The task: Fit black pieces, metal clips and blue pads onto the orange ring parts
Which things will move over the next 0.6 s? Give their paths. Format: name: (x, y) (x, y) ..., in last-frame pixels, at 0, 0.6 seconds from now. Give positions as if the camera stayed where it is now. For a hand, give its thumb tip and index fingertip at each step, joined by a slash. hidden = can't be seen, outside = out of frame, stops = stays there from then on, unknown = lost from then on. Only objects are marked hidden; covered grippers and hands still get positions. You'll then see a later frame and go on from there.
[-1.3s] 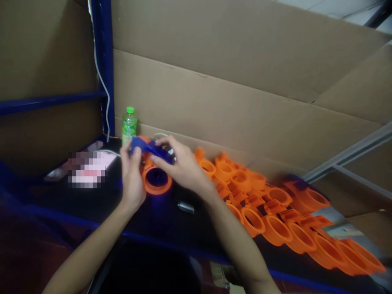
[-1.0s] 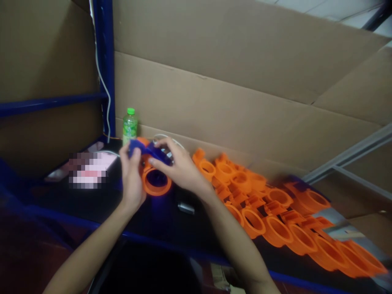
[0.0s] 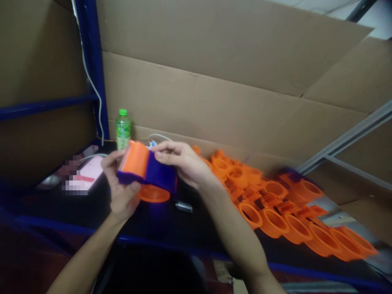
orange ring part: (146, 174) (157, 171)
blue plastic pad: (161, 172) (159, 159)
left hand: (138, 179)/(122, 152) (143, 157)/(131, 145)
right hand: (153, 154)/(150, 151) (159, 194)/(166, 156)

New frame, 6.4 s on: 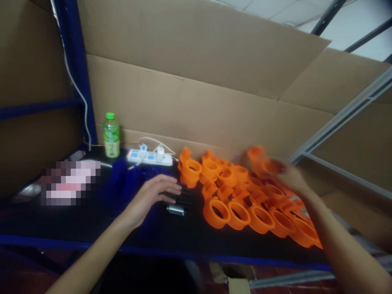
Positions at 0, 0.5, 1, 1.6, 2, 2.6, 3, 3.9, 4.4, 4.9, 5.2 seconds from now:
orange ring part: hidden (163, 199) (159, 196) (159, 203) (162, 205) (164, 212) (164, 213) (159, 207) (156, 204) stops
metal clip strip: hidden hidden (176, 209) (191, 182) (192, 179) (194, 182) (184, 176) (171, 168) (169, 163) stops
left hand: (169, 180)/(176, 180) (161, 171)/(164, 166) (156, 167)/(157, 164) (160, 171)/(166, 169) (166, 175)/(173, 171) (172, 184)/(174, 168) (173, 185)/(172, 168) (166, 177)/(166, 165) (161, 171)/(163, 164) stops

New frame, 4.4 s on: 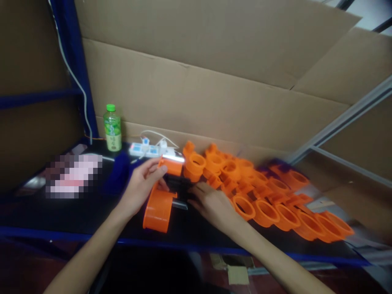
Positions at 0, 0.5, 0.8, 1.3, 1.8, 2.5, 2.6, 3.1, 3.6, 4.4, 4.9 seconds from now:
orange ring part: (161, 198) (161, 199) (161, 200) (161, 200) (161, 200) (161, 200) (162, 201) (164, 203) (163, 205) (161, 205) (135, 183)
black plastic piece: hidden hidden hidden hidden hidden (199, 182) (206, 169) (174, 168) (173, 168) (167, 164) (138, 144)
left hand: (166, 166)/(167, 158) (166, 166)/(168, 157) (166, 167)/(168, 159) (166, 167)/(169, 162) (166, 167)/(169, 160) (167, 167)/(169, 161) (168, 168)/(170, 162) (174, 174)/(173, 165) (174, 174)/(174, 166) (168, 169)/(168, 162) (130, 146)/(137, 154)
right hand: (193, 197)/(189, 192) (192, 196)/(189, 192) (191, 196)/(189, 192) (192, 195)/(188, 191) (194, 195)/(191, 193) (200, 182)/(198, 180) (206, 173)/(205, 171) (178, 172)/(176, 167) (176, 170)/(173, 166) (173, 169)/(166, 161) (170, 202)/(168, 202)

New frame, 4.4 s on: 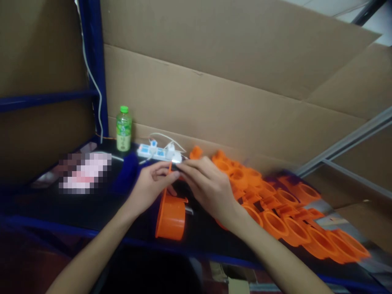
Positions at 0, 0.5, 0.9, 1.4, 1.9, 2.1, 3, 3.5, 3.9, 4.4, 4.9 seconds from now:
orange ring part: (171, 208) (146, 185) (142, 188) (146, 191) (147, 192) (149, 190) (157, 202) (160, 203) (165, 207) (150, 194) (151, 188)
black plastic piece: (178, 168) (151, 146) (146, 149) (149, 151) (150, 152) (151, 152) (160, 159) (159, 160) (151, 158) (141, 155) hidden
small blue plastic cap: hidden hidden hidden hidden (170, 162) (172, 150) (167, 162) (165, 162) (169, 166) (154, 157) (142, 150)
left hand: (179, 173)/(178, 166) (144, 148)/(148, 156) (139, 145)/(148, 156) (143, 144)/(153, 159) (144, 144)/(155, 157) (145, 146)/(155, 158) (155, 154)/(156, 172) (154, 155)/(159, 174) (162, 159)/(166, 155) (156, 156)/(153, 152) (143, 149)/(151, 144)
right hand: (185, 173)/(178, 165) (178, 206)/(175, 206) (170, 177)/(169, 175) (169, 171)/(167, 167) (169, 162)/(168, 163) (176, 149)/(173, 148) (173, 168)/(169, 162) (174, 172)/(168, 161) (181, 178)/(172, 164) (183, 176)/(168, 165) (167, 200)/(162, 189)

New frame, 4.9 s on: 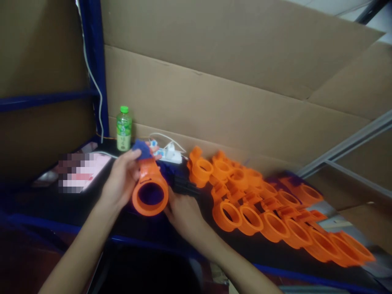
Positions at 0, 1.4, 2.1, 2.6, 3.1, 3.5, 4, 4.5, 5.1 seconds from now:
orange ring part: (150, 188) (153, 195) (154, 191) (156, 192) (156, 193) (157, 187) (156, 182) (158, 183) (167, 193)
black plastic piece: hidden hidden hidden hidden hidden hidden hidden (142, 175) (152, 188)
small blue plastic cap: (141, 149) (137, 159) (138, 158) (141, 160) (141, 161) (142, 171) (141, 187) (144, 190) (153, 207)
blue plastic pad: hidden (177, 174) (166, 171) (168, 170) (167, 169) (169, 178) (173, 184) (176, 187) (185, 203)
left hand: (142, 149)/(150, 143) (147, 154)/(157, 150) (150, 153)/(154, 147) (152, 155)/(156, 147) (155, 154)/(159, 150) (155, 165)/(156, 148) (154, 186)/(156, 151) (159, 193)/(160, 153) (170, 220)/(177, 165)
right hand: (167, 200)/(162, 189) (188, 168)/(186, 153) (171, 185)/(167, 174) (174, 184)/(166, 171) (172, 185)/(167, 174) (164, 187)/(171, 171) (166, 195)/(173, 168) (170, 200)/(176, 166) (182, 177)/(185, 186)

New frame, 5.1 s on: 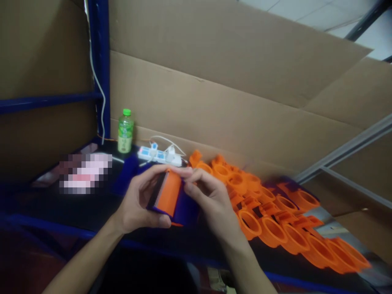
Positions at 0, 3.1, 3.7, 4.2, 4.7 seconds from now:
orange ring part: (170, 196) hidden hidden hidden (295, 198)
orange ring part: hidden (276, 196) (264, 174) (258, 164) (166, 187)
left hand: (173, 223)/(179, 169) (167, 167)/(172, 166) (168, 168)/(173, 168) (174, 172)/(179, 166) (165, 164)/(168, 164)

